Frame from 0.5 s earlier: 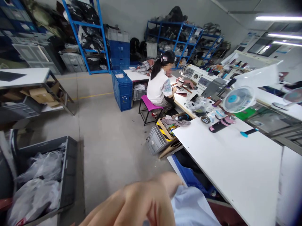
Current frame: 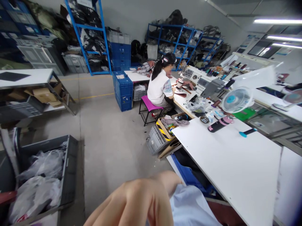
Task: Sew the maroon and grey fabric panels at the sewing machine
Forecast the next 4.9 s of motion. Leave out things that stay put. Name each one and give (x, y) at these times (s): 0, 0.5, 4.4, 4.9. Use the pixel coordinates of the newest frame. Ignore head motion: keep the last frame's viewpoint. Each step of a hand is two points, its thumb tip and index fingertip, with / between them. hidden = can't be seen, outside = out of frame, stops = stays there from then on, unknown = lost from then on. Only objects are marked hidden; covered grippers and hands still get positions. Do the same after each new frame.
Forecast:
plastic-wrapped thread cone: hidden hidden (172, 132) (160, 133)

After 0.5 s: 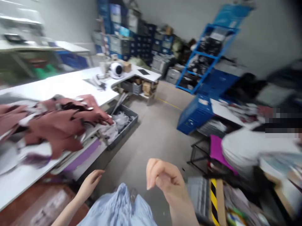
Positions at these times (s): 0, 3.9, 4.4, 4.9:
plastic-wrapped thread cone: (36, 159) outside (215, 206) (178, 172)
right hand: (156, 181)/(150, 191) (226, 225)/outside (211, 198)/(206, 197) (172, 172)/(175, 172)

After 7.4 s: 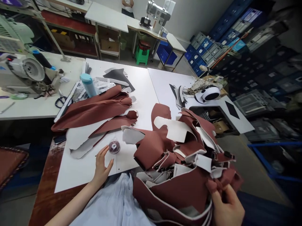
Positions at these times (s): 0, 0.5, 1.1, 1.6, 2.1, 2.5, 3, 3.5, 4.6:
bundle of maroon and grey fabric pieces: (182, 169) (159, 205) outside outside outside outside outside outside (55, 193)
left hand: (112, 159)/(108, 148) outside outside unknown
right hand: (205, 183)/(211, 185) outside outside outside unknown

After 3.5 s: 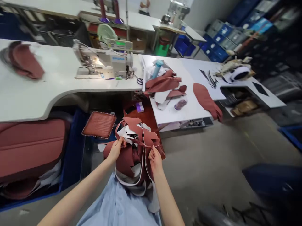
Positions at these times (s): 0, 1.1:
bundle of maroon and grey fabric pieces: (134, 149) (148, 136)
left hand: (123, 136)/(123, 145) (147, 123)/(145, 127)
right hand: (155, 146)/(155, 153) (162, 143)/(158, 144)

